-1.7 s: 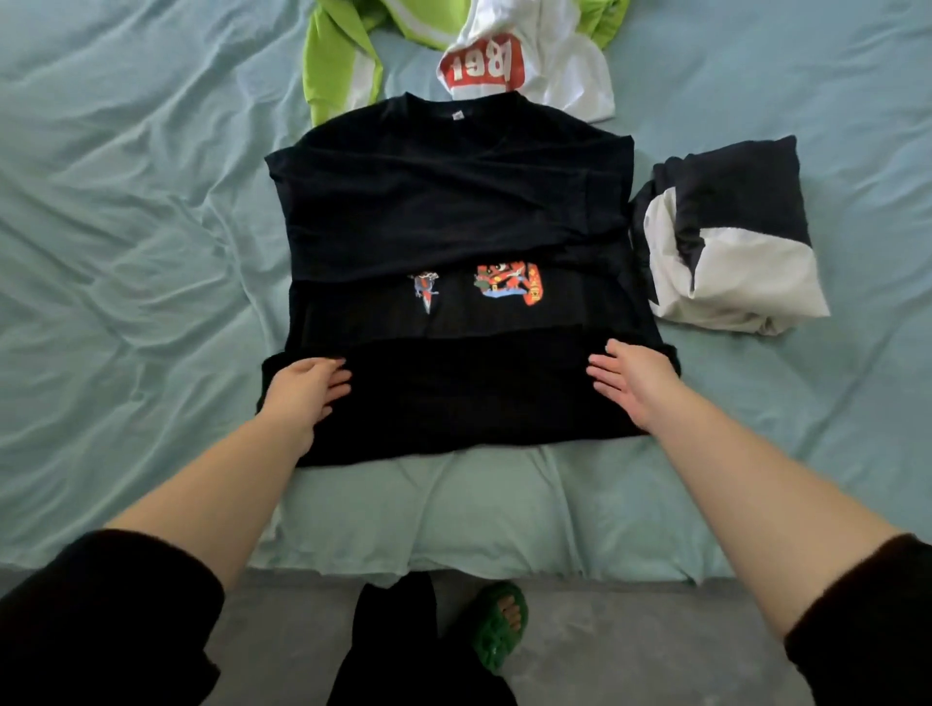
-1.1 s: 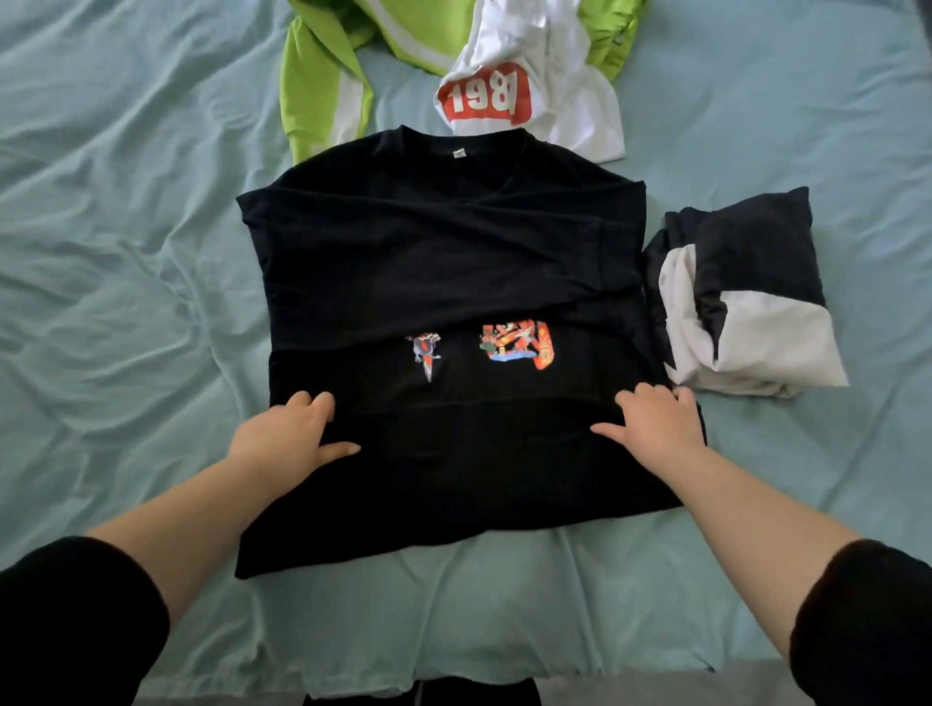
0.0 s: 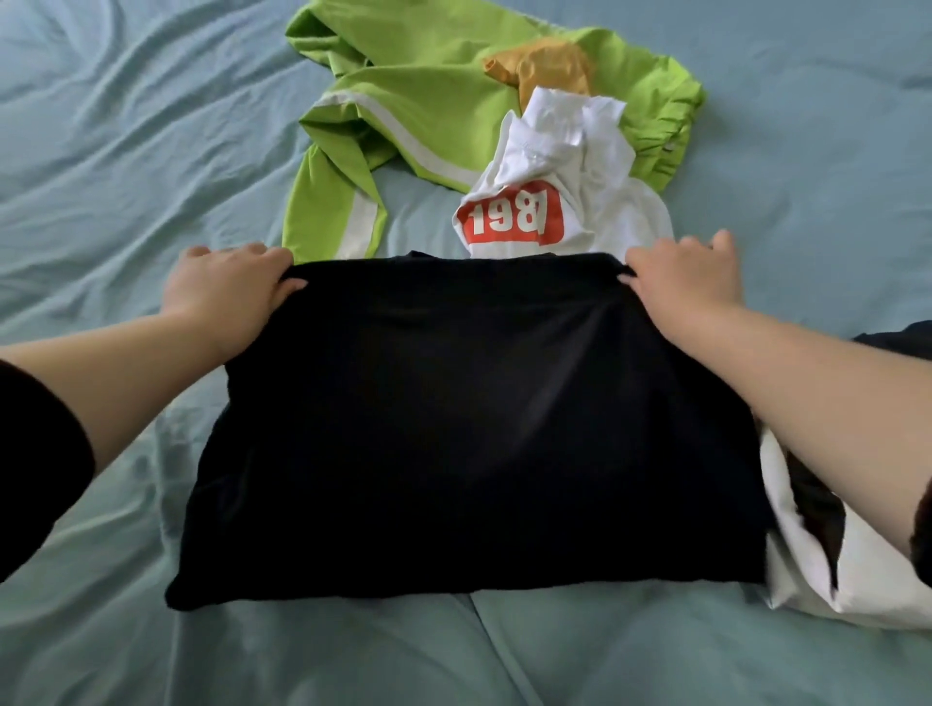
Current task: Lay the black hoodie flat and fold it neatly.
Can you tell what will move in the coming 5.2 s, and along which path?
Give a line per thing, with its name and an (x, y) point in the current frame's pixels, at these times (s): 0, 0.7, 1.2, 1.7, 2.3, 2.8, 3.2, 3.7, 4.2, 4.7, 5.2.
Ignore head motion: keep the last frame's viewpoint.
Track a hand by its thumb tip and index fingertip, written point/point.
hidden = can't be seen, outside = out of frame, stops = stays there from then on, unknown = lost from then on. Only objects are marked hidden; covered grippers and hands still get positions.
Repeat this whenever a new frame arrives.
black hoodie: (473, 429) (473, 420) (483, 411) (496, 406) (318, 563) (319, 559) (327, 572) (406, 557) (448, 544) (451, 540) (427, 557)
left hand: (304, 271)/(276, 277) (359, 379)/(336, 320) (313, 490)/(275, 418) (266, 408)/(265, 406) outside (12, 611)/(17, 588) (42, 664)/(19, 583) (342, 629)/(310, 545) (419, 603)/(396, 523) outside/(409, 592) (298, 545)/(295, 531)
right hand: (631, 266)/(645, 270) (569, 360)/(598, 317) (539, 497)/(551, 443) (457, 526)/(439, 528) outside (470, 678)/(508, 583) (236, 663)/(264, 589) (371, 558)/(408, 545) (548, 530)/(564, 508) (517, 630)/(587, 565) (466, 540)/(478, 535)

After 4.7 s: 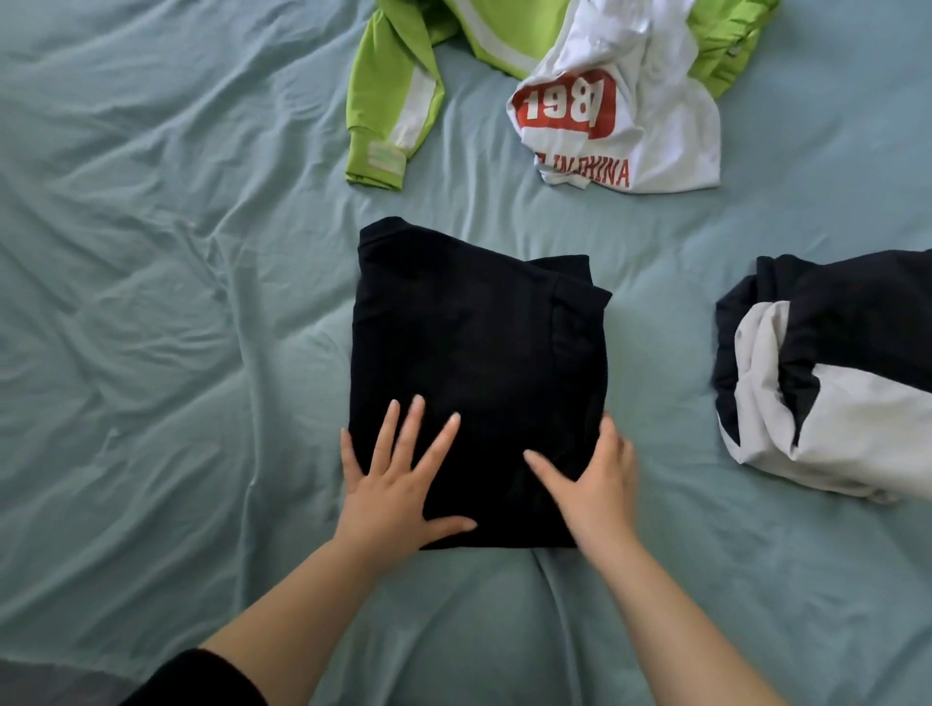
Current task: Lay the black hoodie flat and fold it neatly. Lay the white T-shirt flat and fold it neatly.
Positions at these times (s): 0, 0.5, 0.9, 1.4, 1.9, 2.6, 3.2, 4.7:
black hoodie: (476, 393) (443, 397) (158, 283) (161, 300) (167, 293) stops
white T-shirt with red print: (619, 99) (619, 99) (619, 99) (619, 99) (619, 99) (613, 109) (523, 308) (480, 587)
left hand: (477, 517)/(444, 412) (362, 357)/(359, 348) (38, 215)/(39, 201) (46, 390)/(18, 348) (475, 295)/(389, 243) (516, 266)/(394, 247) (472, 319)/(458, 312) (364, 524)/(338, 484)
right hand: (528, 454)/(591, 420) (500, 366)/(506, 376) (228, 237)/(257, 248) (225, 373)/(247, 371) (513, 315)/(517, 315) (565, 164)/(569, 153) (478, 345)/(475, 358) (610, 502)/(609, 507)

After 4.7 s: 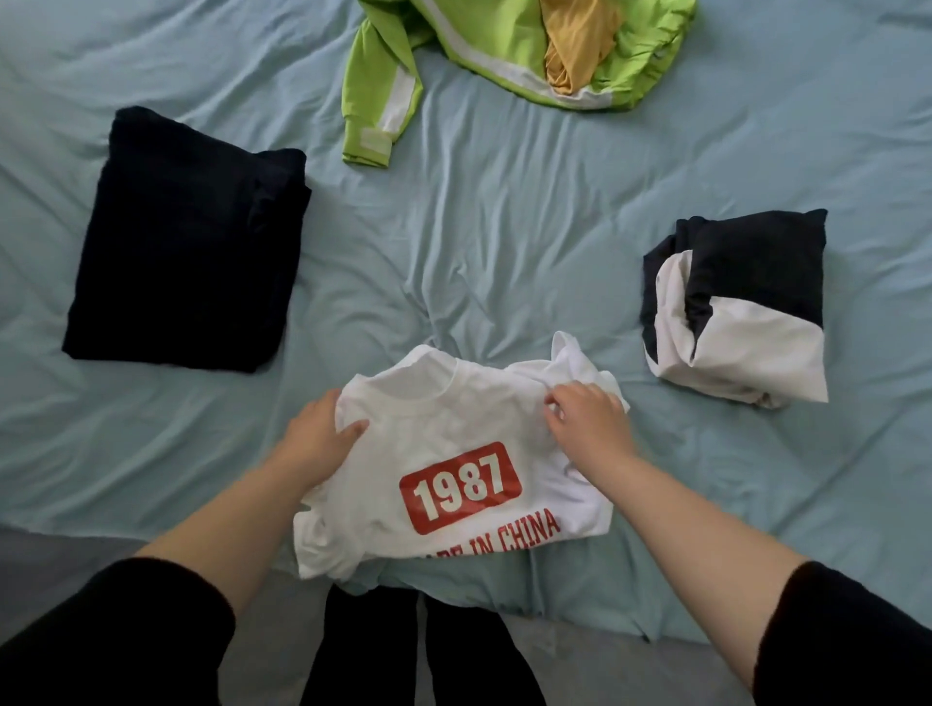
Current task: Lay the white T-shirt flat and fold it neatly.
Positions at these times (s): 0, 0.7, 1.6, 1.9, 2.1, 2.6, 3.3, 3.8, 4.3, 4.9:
white T-shirt with red print: (454, 466) (450, 462) (458, 413) (462, 274) (471, 237) (472, 242) (456, 310) (451, 326) stops
left hand: (364, 423)/(342, 399) (356, 386)/(341, 385) (333, 295)/(334, 298) (332, 123)/(344, 126) (345, 112)/(356, 85) (411, 339)/(377, 338) (324, 447)/(320, 472) (281, 504)/(307, 489) (306, 508)/(300, 516) (297, 534)/(295, 536)
right hand: (552, 399)/(552, 406) (479, 391)/(489, 385) (568, 305)/(589, 308) (607, 162)/(612, 170) (595, 143)/(618, 104) (569, 328)/(586, 316) (587, 464)/(582, 477) (601, 532)/(594, 516) (624, 523)/(610, 529) (602, 512)/(614, 527)

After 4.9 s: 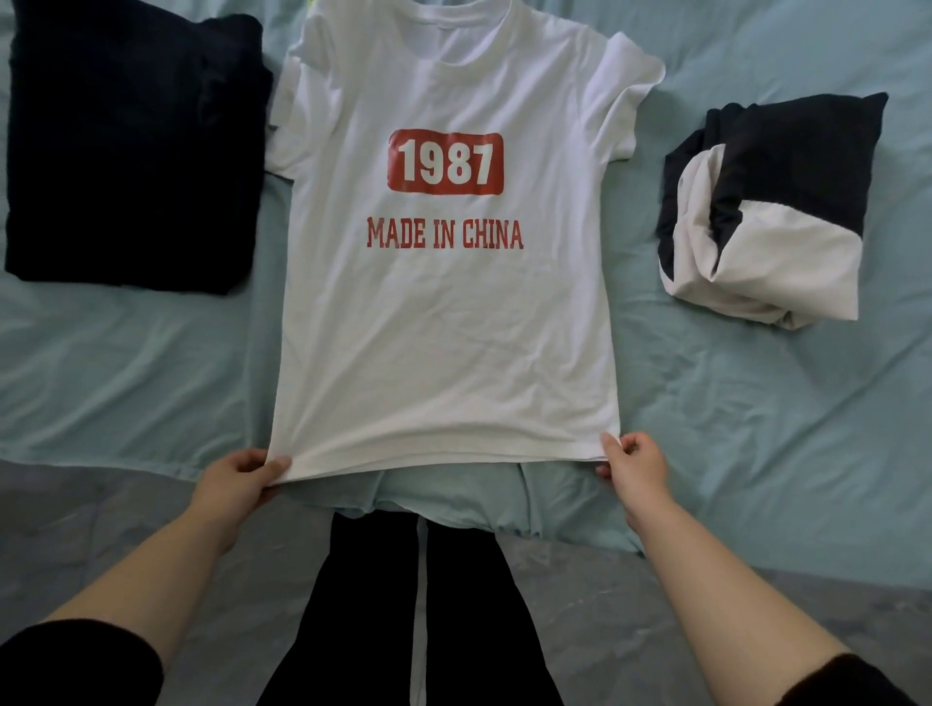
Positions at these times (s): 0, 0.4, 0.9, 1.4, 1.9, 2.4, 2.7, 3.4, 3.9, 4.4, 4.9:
white T-shirt with red print: (446, 240) (455, 286) (455, 290) (463, 298) (454, 287) (414, 258) (427, 267) (447, 302) (450, 286) stops
left hand: (287, 460)/(286, 462) (297, 490)/(271, 487) (426, 429)/(418, 363) (298, 197)/(264, 206) (309, 172)/(298, 184) (229, 151)/(225, 170) (223, 176)/(207, 180) (560, 238)/(484, 172) (574, 247)/(491, 176) (574, 248)/(487, 181) (571, 254)/(488, 178)
right hand: (603, 436)/(616, 451) (615, 495)/(633, 492) (483, 413)/(499, 362) (389, 258)/(414, 198) (301, 108)/(292, 100) (214, 51)/(229, 49) (217, 60)/(212, 55) (628, 189)/(633, 201) (673, 224)/(667, 218) (671, 131)/(668, 116) (669, 144)/(689, 137)

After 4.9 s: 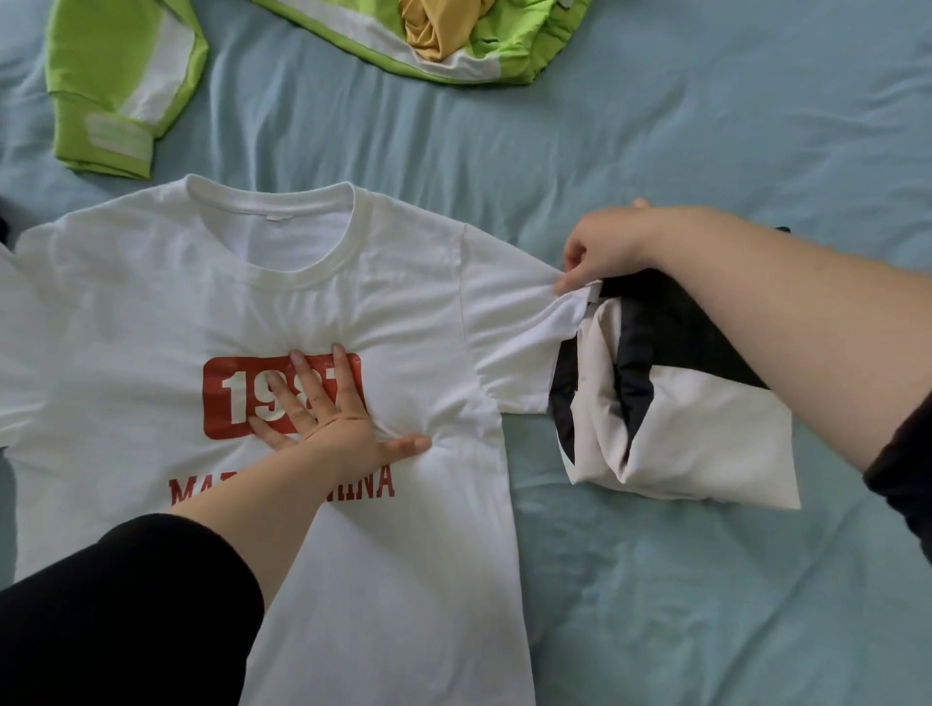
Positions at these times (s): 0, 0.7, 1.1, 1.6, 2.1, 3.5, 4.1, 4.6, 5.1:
white T-shirt with red print: (284, 488) (284, 488) (284, 488) (283, 488) (284, 489) (284, 489) (283, 494) (292, 406) (300, 373)
left hand: (442, 437)/(329, 341) (442, 437)/(330, 342) (442, 437)/(330, 341) (443, 437)/(332, 342) (443, 435)/(332, 340) outside outside outside/(53, 436) (12, 256)/(30, 260)
right hand: (553, 291)/(577, 282) (560, 257)/(604, 259) (568, 271)/(573, 268) (578, 284)/(581, 281) (499, 236)/(508, 194) outside outside (445, 426)/(423, 413) (473, 241)/(458, 241)

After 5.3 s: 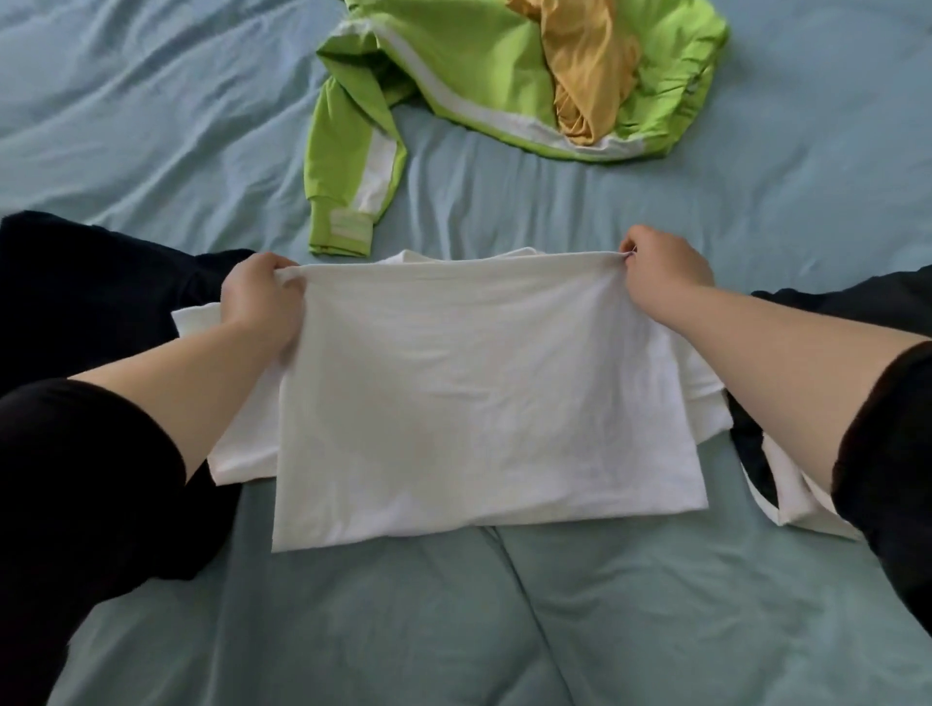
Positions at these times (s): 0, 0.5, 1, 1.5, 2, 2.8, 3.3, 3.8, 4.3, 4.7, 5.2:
white T-shirt with red print: (481, 393) (477, 389) (478, 383) (481, 388) (488, 540) (485, 582) (561, 604) (585, 627) (576, 627) (519, 592) (508, 527)
left hand: (287, 275)/(292, 271) (404, 343)/(377, 287) (421, 470)/(426, 410) (313, 508)/(320, 515) (270, 678)/(253, 704) outside/(523, 680) (754, 511)/(728, 453) (834, 544)/(834, 540) (827, 552)/(839, 554) (636, 509)/(648, 529) (716, 599)/(673, 491)
right hand: (643, 256)/(629, 254) (547, 336)/(563, 285) (574, 454)/(567, 403) (676, 482)/(666, 487) (703, 689)/(719, 701) outside (749, 609)/(761, 649) (788, 677)/(795, 694) (788, 667)/(785, 670) (762, 671)/(789, 686) outside

